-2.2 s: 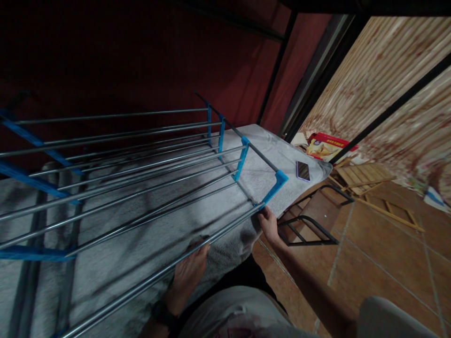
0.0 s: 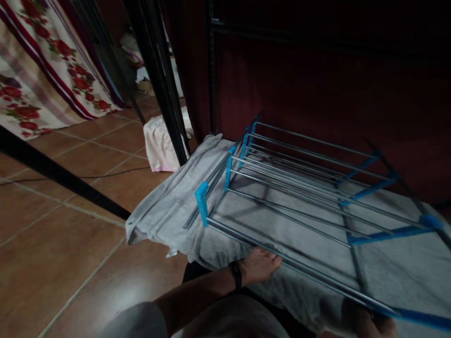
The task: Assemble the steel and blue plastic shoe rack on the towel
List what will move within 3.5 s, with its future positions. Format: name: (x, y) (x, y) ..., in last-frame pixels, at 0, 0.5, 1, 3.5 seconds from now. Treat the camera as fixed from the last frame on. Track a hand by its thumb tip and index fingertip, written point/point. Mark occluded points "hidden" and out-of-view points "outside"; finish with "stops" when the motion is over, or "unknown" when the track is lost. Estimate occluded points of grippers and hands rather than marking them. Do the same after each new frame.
steel and blue plastic shoe rack: (300, 202) (284, 186) (293, 182) (298, 187)
left hand: (280, 268)/(278, 264) (272, 286)/(286, 284) (267, 206)/(271, 201) (233, 184)/(230, 185)

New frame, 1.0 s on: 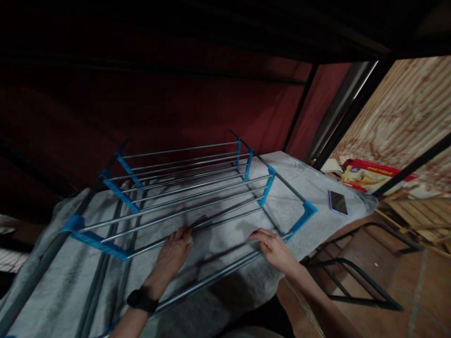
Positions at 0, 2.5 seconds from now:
steel and blue plastic shoe rack: (194, 202) (203, 201)
left hand: (188, 240)/(191, 229) (127, 254)/(126, 256)
right hand: (262, 244)/(247, 242) (135, 257)/(134, 259)

